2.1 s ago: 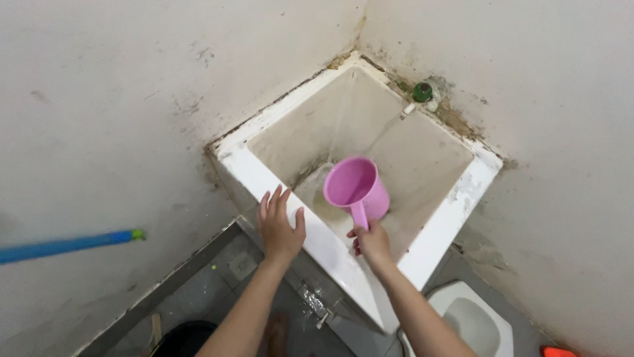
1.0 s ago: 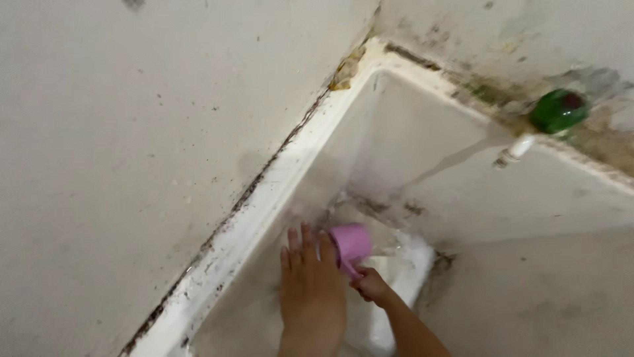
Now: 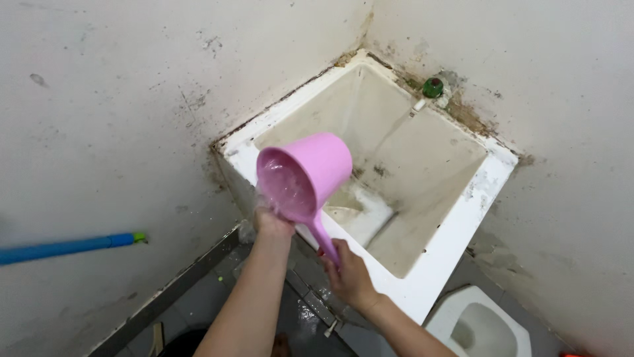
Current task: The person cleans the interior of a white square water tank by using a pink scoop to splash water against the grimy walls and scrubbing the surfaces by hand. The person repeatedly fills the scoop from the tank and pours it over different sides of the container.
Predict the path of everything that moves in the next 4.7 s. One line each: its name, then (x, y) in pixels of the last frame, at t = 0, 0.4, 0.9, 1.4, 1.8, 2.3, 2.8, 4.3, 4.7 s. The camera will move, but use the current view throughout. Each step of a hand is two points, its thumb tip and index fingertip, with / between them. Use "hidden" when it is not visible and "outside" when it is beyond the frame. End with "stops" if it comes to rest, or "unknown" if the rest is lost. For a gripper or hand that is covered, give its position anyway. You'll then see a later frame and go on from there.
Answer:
pink plastic water scoop: (304, 178) (287, 186) (363, 158) (351, 248) (364, 214) (311, 194) (304, 167) (350, 213) (368, 236)
left hand: (263, 194)/(273, 181) (260, 198)/(263, 197) (311, 171)/(309, 157) (314, 166)/(315, 150) (319, 167)/(319, 150) (306, 159)/(305, 156) (279, 188)/(282, 176) (303, 163)/(311, 146) (311, 162)/(320, 148)
right hand: (326, 260)/(327, 244) (313, 270)/(313, 258) (354, 190)/(354, 191) (344, 234)/(343, 235) (337, 218)/(341, 216) (347, 208)/(338, 205) (334, 240)/(332, 209) (351, 207)/(352, 206) (345, 224)/(344, 222)

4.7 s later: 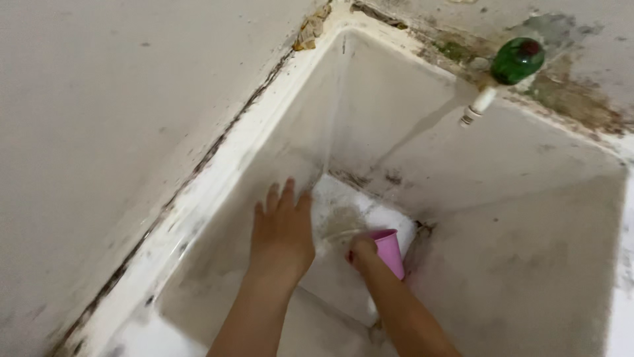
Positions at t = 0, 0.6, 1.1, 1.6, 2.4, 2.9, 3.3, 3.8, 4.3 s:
pink plastic water scoop: (386, 253) (338, 211) (302, 263) (303, 268) outside (384, 223) (383, 244) (332, 216) (312, 228)
left hand: (294, 229)/(303, 193) (284, 238)/(286, 199) (279, 220)/(280, 194) (280, 300)/(208, 274) outside (331, 282)/(312, 253) (309, 222)/(292, 202) (300, 216)/(278, 183) (286, 190)/(274, 175)
right hand: (353, 242)/(351, 240) (324, 243)/(328, 230) (350, 262)/(335, 256) outside/(365, 338) outside (398, 247)/(396, 254) (347, 235)/(344, 235) (319, 246)/(318, 241) (365, 236)/(349, 226)

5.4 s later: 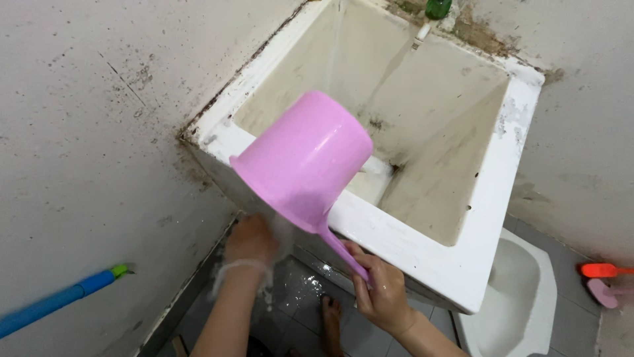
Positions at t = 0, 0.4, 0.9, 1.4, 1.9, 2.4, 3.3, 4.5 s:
pink plastic water scoop: (302, 164) (397, 83) (370, 186) (340, 167) (302, 163) (301, 142) (364, 88) (332, 167)
left hand: (274, 234)/(264, 226) (279, 166)/(279, 155) (294, 119)/(293, 104) (296, 129)/(294, 109) (286, 99)/(288, 85) (256, 207)/(240, 204) (278, 195)/(276, 189) (293, 140)/(288, 126)
right hand: (356, 268)/(355, 259) (386, 178)/(386, 154) (352, 188)/(350, 187) (323, 191)/(329, 183) (350, 164)/(336, 163) (365, 229)/(351, 207) (366, 205)/(365, 185) (322, 191)/(324, 184)

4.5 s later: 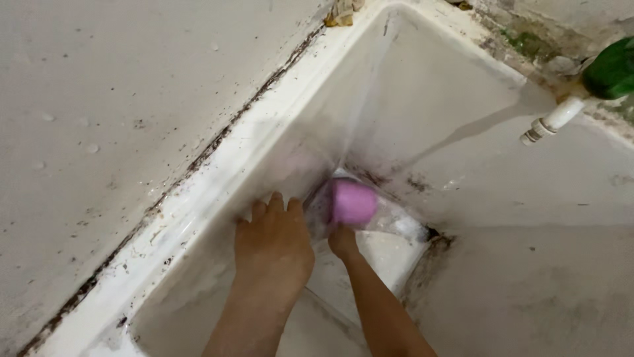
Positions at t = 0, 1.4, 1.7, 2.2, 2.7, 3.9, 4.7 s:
pink plastic water scoop: (351, 203) outside outside (391, 226) (395, 251) (303, 224) outside
left hand: (295, 236)/(290, 202) outside outside (301, 286)/(304, 254) (315, 217)/(316, 182) (246, 256)/(243, 211) outside/(221, 356)
right hand: (334, 236)/(337, 224) outside outside (400, 254)/(403, 251) (384, 211)/(385, 210) (411, 338)/(382, 278) outside

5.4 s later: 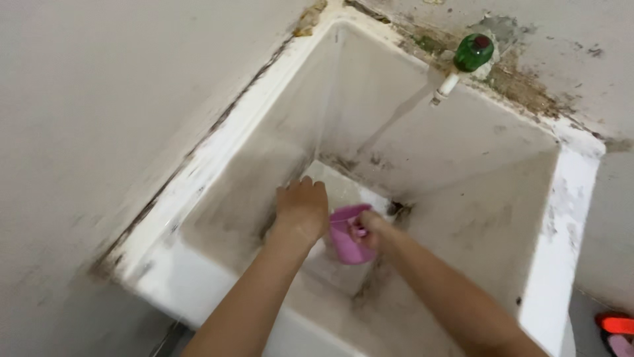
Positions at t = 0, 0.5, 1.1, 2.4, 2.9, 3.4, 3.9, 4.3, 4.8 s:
pink plastic water scoop: (351, 235) (386, 229) (315, 224) outside outside (469, 238) (380, 201) (392, 187) (391, 193)
left hand: (319, 210)/(315, 195) (304, 200)/(299, 178) (301, 192)/(292, 172) outside/(322, 323) (411, 329)/(371, 289) (412, 337)/(384, 301) (408, 343)/(381, 307) (405, 333)/(378, 297) (414, 341)/(385, 306)
right hand: (354, 220)/(354, 219) (358, 195)/(360, 194) (331, 248)/(322, 238) outside outside (486, 353)/(489, 327) (428, 293)/(423, 270) (424, 277)/(416, 257) (423, 283)/(417, 259)

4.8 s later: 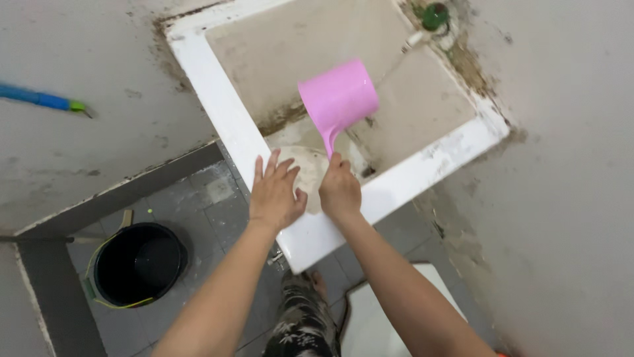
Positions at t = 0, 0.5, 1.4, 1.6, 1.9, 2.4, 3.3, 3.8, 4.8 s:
pink plastic water scoop: (338, 98) (327, 117) (350, 164) (352, 163) (340, 144) (278, 126) (203, 38) (316, 85) (292, 131)
left hand: (299, 192)/(295, 168) (301, 207)/(299, 178) (315, 169)/(308, 152) (313, 171)/(297, 156) (298, 168)/(282, 160) (301, 180)/(293, 187) (208, 116)/(201, 115) (285, 129)/(283, 99) (301, 181)/(288, 172)
right hand: (331, 176)/(335, 157) (330, 199)/(333, 175) (328, 159)/(327, 158) (326, 157)/(326, 157) (313, 139)/(311, 139) (319, 132)/(310, 132) (265, 136)/(257, 118) (323, 136)/(325, 137) (314, 139)/(311, 135)

